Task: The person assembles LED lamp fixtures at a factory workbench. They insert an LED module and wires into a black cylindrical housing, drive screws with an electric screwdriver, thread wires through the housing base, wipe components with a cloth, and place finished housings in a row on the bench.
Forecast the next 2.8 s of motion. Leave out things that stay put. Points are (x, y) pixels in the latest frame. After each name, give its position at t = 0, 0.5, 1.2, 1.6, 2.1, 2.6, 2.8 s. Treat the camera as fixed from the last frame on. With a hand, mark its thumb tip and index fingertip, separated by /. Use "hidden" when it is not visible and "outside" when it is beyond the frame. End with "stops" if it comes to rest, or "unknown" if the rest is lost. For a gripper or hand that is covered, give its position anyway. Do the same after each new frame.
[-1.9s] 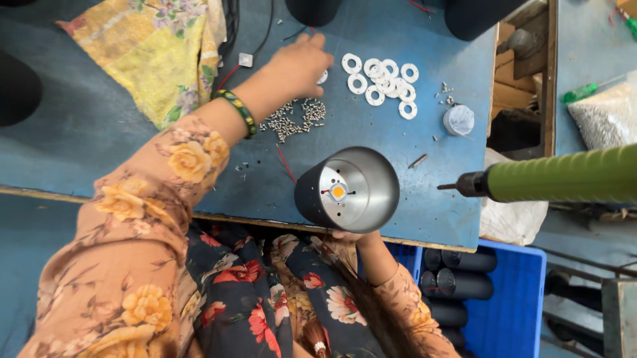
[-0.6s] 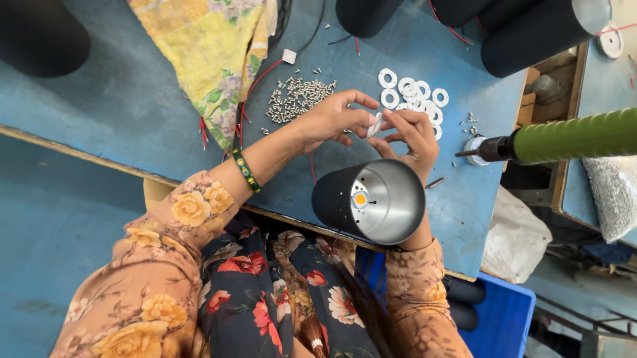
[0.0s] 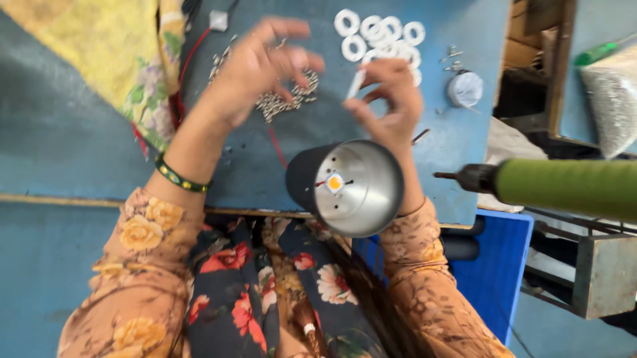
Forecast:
white plastic ring: (355, 85) (367, 74) (361, 77) (331, 79) (331, 88) stops
left hand: (297, 61)/(299, 37) outside (254, 20)/(253, 17) outside outside outside outside
right hand: (343, 101)/(363, 66) (359, 89)/(375, 57) (355, 92)/(367, 62) (331, 93)/(336, 68) (327, 105)/(337, 77) stops

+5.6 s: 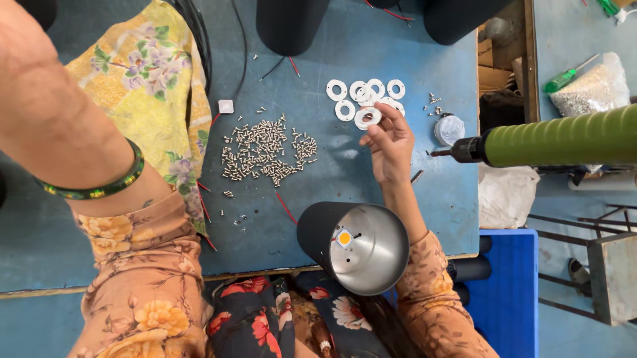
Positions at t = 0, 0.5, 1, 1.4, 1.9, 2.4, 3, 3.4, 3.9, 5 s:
white plastic ring: (367, 118) (336, 130) (331, 131) (331, 131) (331, 131) (331, 131) hidden hidden hidden hidden
LED chip with red and black wires: hidden hidden outside (195, 72) (253, 128) (267, 149) (248, 161) (247, 160) (255, 167) hidden
yellow floral cloth: (149, 99) (149, 99) (149, 99) (149, 99) (149, 99) (149, 99) (149, 99) (164, 123) (245, 214) (260, 217)
right hand: (370, 127)/(378, 104) (334, 144)/(344, 120) (346, 130)/(356, 118) (369, 106)/(361, 104) (282, 124)/(276, 133) (295, 146)/(299, 137) (275, 155)/(276, 147) (275, 156)/(274, 149) (276, 167)/(281, 160) (273, 177)/(282, 169)

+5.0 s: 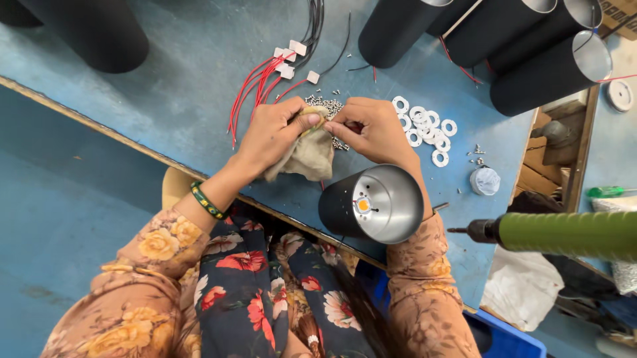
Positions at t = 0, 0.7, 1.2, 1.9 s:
LED chip with red and black wires: hidden (307, 123) (313, 122) (322, 120)
yellow floral cloth: (306, 151) (293, 136) (323, 139) (291, 124)
left hand: (317, 117)/(307, 120) (289, 92)/(300, 93) (320, 119)/(316, 112) (272, 76)/(285, 77)
right hand: (329, 128)/(338, 126) (333, 125)/(342, 123) (333, 126)/(342, 126) (350, 116)/(355, 112)

